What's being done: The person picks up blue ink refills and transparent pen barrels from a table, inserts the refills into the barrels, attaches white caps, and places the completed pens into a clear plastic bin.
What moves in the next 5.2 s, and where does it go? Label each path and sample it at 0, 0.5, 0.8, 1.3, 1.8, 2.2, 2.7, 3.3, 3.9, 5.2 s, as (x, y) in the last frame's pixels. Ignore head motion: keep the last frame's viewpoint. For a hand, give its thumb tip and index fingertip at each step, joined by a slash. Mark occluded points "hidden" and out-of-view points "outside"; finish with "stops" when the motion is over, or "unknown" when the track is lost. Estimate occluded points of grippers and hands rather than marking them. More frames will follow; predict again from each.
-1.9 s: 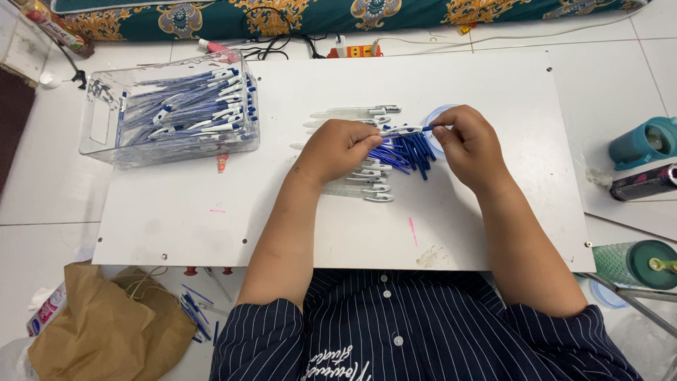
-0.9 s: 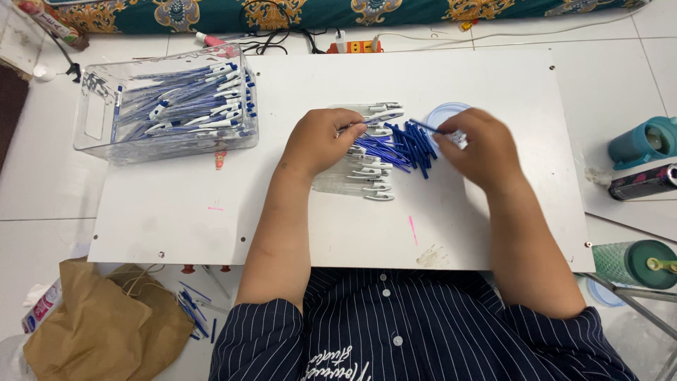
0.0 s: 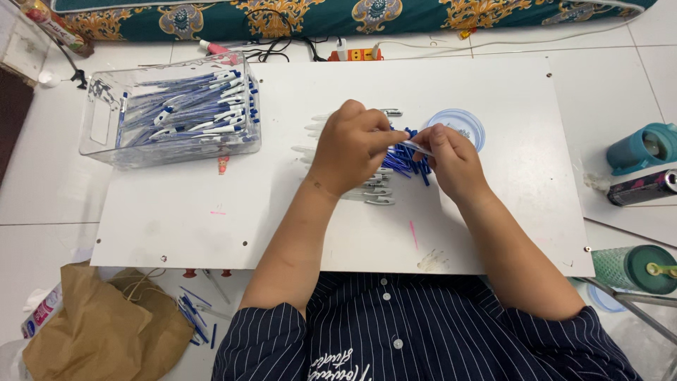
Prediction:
clear pen barrel with white clip: (407, 144) (376, 124) (360, 109) (365, 108) (410, 130) (358, 112) (353, 112) hidden hidden hidden
clear pen barrel with white clip: hidden hidden hidden hidden hidden hidden hidden hidden (187, 79) (365, 120)
left hand: (390, 138)/(406, 137) (353, 119)/(371, 120) (334, 110)/(349, 103) (345, 106)/(361, 102) (396, 121)/(410, 128) (347, 114)/(355, 104) (339, 115)/(347, 112) (198, 122)/(200, 108) (153, 105)/(157, 104) (334, 123)/(342, 123)
right hand: (436, 123)/(413, 141) (432, 127)/(429, 131) (447, 119)/(445, 124) (398, 132)/(399, 133) (447, 111)/(422, 141) (467, 100)/(463, 107) (455, 124)/(446, 115) (470, 127)/(464, 122) (474, 122)/(469, 114) (504, 95)/(488, 105)

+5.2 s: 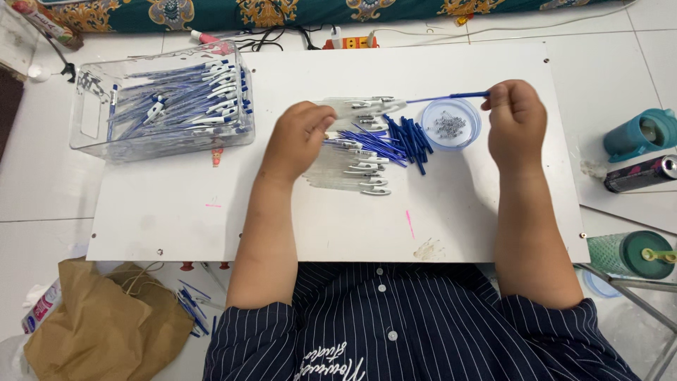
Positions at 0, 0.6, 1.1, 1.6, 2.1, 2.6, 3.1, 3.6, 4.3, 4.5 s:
clear pen barrel with white clip: (362, 111) (348, 100) (349, 57) (363, 94) (381, 115) (401, 131) (337, 105) hidden hidden hidden
dark blue pen plunger tube: (469, 95) (484, 88) (400, 124) (420, 115) hidden hidden hidden hidden hidden hidden
thin blue ink refill: (426, 99) (435, 81) (364, 127) hidden hidden hidden hidden hidden hidden hidden
left hand: (331, 115)/(339, 115) (312, 114)/(321, 115) (330, 102)/(336, 105) (333, 107)/(333, 114) (349, 113)/(351, 111) (363, 128)/(382, 126) (316, 106)/(317, 104) (300, 96)/(301, 88) (184, 95)/(191, 101) (158, 84)/(167, 80)
right hand: (504, 84)/(488, 95) (512, 85)/(500, 96) (421, 116)/(416, 127) (439, 114)/(440, 115) (417, 132)/(425, 126) (445, 107)/(425, 133) (464, 106)/(467, 101) (473, 104)/(478, 97) (481, 111)/(481, 108) (478, 114)/(479, 106)

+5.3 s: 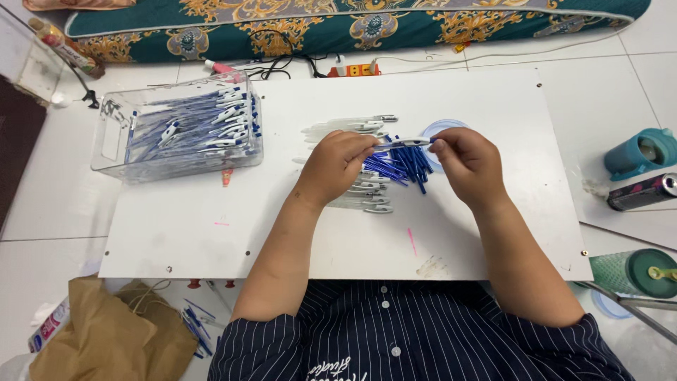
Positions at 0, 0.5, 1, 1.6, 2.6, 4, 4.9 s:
clear pen barrel with white clip: (391, 145) (363, 128) (329, 95) (338, 119) (309, 119) hidden (412, 138)
dark blue pen plunger tube: hidden (467, 122) (480, 110) (441, 131) hidden hidden hidden
thin blue ink refill: hidden (422, 124) (423, 96) hidden (317, 144) hidden hidden
left hand: (373, 147)/(382, 141) (343, 139)/(359, 130) (309, 114)/(317, 112) (329, 130)/(330, 143) (288, 148)/(296, 142) (322, 155)/(330, 157) (389, 116)/(388, 135)
right hand: (439, 140)/(434, 140) (491, 115)/(482, 143) (505, 110)/(494, 127) (466, 126)/(457, 144) (448, 142)/(445, 137) (470, 149)/(450, 153) (447, 127)/(427, 150)

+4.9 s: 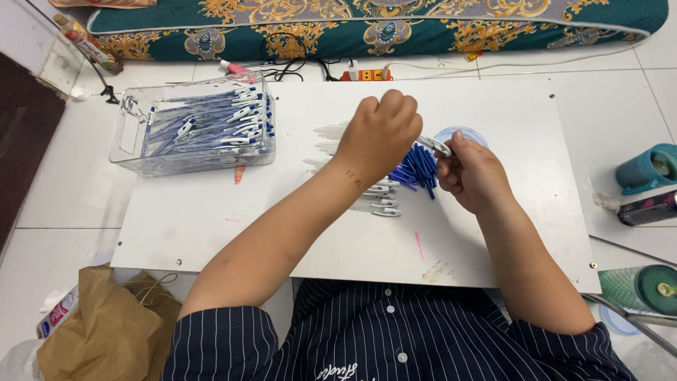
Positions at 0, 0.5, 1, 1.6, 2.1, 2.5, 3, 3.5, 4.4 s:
clear pen barrel with white clip: (423, 141) (366, 134) hidden hidden hidden hidden hidden hidden hidden
clear pen barrel with white clip: hidden hidden hidden (239, 114) (319, 136) (395, 157) (395, 159) (361, 136) (342, 126)
thin blue ink refill: hidden hidden hidden hidden hidden hidden hidden (391, 128) (413, 145)
left hand: (401, 118)/(400, 136) (358, 141)/(345, 144) (350, 144)/(348, 135) (232, 118)/(238, 111) (352, 137)/(359, 130) (392, 164)/(398, 154) (389, 165)/(397, 158) (356, 141)/(359, 135) (328, 127)/(336, 127)
right hand: (458, 131)/(437, 153) (477, 126)/(469, 128) (464, 145)/(466, 135) (475, 138)/(477, 134) (433, 147)/(429, 140) (429, 153)/(423, 155) (431, 152)/(425, 167) (444, 148)/(445, 159) (442, 152)/(437, 146)

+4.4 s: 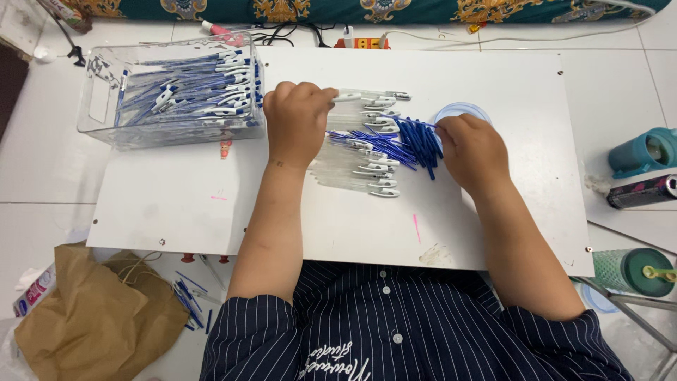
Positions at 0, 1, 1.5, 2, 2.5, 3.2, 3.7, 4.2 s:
clear pen barrel with white clip: (338, 98) (403, 135) (361, 183) (350, 194) stops
clear pen barrel with white clip: hidden hidden hidden hidden hidden (232, 94) (336, 84) (408, 137)
left hand: (324, 99)/(334, 98) (385, 128)/(400, 130) (343, 185)/(358, 176) (342, 199)/(352, 182) (222, 95)/(228, 82) (229, 95)/(229, 95) (309, 92)/(322, 87) (398, 135)/(407, 135)
right hand: (445, 130)/(440, 124) (428, 134)/(421, 134) (476, 123)/(476, 114) (480, 129)/(480, 117) (485, 119)/(481, 119) (474, 124)/(473, 117) (454, 119)/(452, 109) (444, 130)/(438, 139)

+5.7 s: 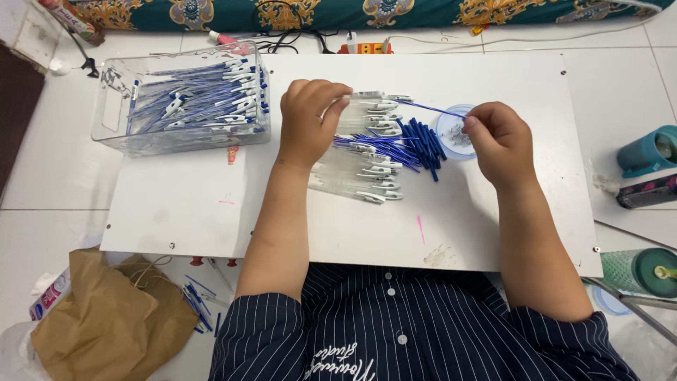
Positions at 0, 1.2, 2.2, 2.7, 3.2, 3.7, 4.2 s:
clear pen barrel with white clip: (352, 96) (367, 104) hidden hidden hidden hidden hidden
clear pen barrel with white clip: hidden hidden hidden (233, 106) (355, 97) (401, 132) (370, 116)
left hand: (346, 96)/(353, 91) (356, 105)/(365, 99) (233, 104)/(231, 106) (227, 111)/(224, 103) (342, 103)/(347, 87) (386, 138)/(388, 136) (357, 121)/(359, 120)
right hand: (472, 119)/(467, 117) (463, 113)/(459, 113) (463, 122)/(464, 125) (468, 128)/(466, 122) (456, 115)/(459, 104) (437, 130)/(436, 136) (470, 109)/(465, 120)

